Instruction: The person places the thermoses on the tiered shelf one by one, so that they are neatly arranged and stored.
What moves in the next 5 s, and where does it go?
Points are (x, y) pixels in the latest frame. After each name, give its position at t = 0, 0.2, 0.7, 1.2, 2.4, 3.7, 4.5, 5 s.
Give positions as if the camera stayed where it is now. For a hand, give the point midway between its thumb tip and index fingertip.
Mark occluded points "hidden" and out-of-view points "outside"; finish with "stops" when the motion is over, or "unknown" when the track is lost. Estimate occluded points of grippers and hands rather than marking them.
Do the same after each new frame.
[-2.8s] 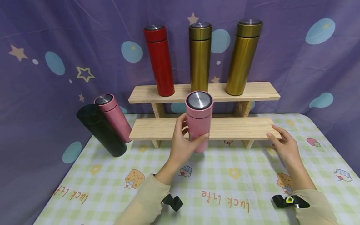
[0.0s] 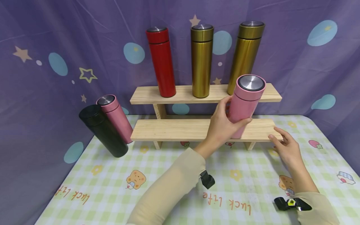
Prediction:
left hand: (237, 108) (239, 107) (241, 106) (240, 104) (230, 111) (179, 131) (146, 142) (125, 144)

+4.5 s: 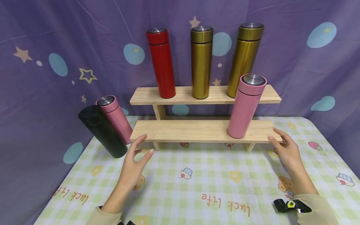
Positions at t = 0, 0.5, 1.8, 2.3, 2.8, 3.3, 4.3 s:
left hand: (145, 142) (125, 145) (95, 141) (95, 135) (99, 133) (103, 134) (101, 136)

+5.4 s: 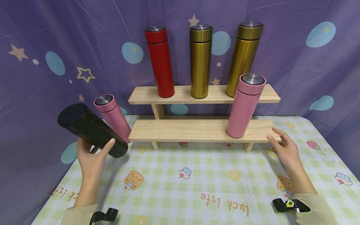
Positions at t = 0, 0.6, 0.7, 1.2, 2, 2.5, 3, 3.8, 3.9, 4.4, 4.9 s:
black thermos: (93, 131) (104, 129) (107, 128) (120, 127) (135, 121) (144, 120) (151, 119) (165, 117) (166, 117) (176, 117) (181, 112)
left hand: (99, 135) (110, 135) (111, 134) (124, 133) (138, 128) (147, 126) (153, 125) (165, 122) (167, 123) (175, 121) (180, 116)

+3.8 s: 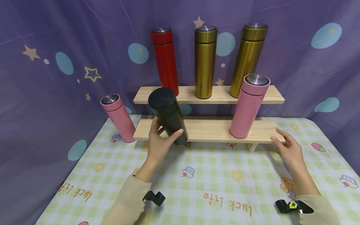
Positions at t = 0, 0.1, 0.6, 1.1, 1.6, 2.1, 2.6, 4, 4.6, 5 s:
black thermos: (169, 116) (171, 117) (180, 116) (185, 112) (190, 109) (195, 106) (198, 105) (208, 104) stops
left hand: (170, 122) (171, 122) (180, 121) (184, 116) (188, 112) (192, 110) (196, 109) (204, 106) stops

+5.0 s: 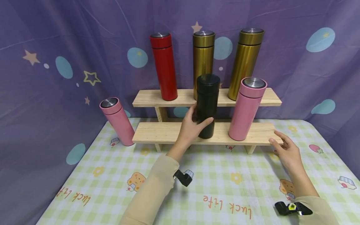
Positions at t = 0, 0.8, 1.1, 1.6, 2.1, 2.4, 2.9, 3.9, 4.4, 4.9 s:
left hand: (201, 110) (184, 115) (177, 117) (164, 120) (146, 124) (137, 127) (124, 130) (109, 132) (110, 130) (111, 128)

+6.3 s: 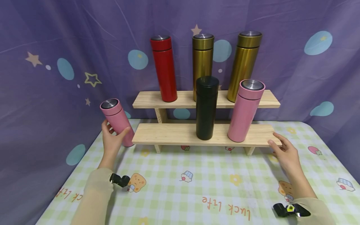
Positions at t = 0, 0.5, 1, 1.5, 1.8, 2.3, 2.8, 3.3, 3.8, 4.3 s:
pink thermos: (118, 122) (118, 123) (113, 120) (109, 118) (106, 116) (105, 114) (107, 114) (113, 113) (121, 111) (131, 109)
left hand: (115, 122) (114, 122) (111, 121) (106, 119) (104, 118) (103, 116) (104, 116) (110, 115) (119, 113) (129, 111)

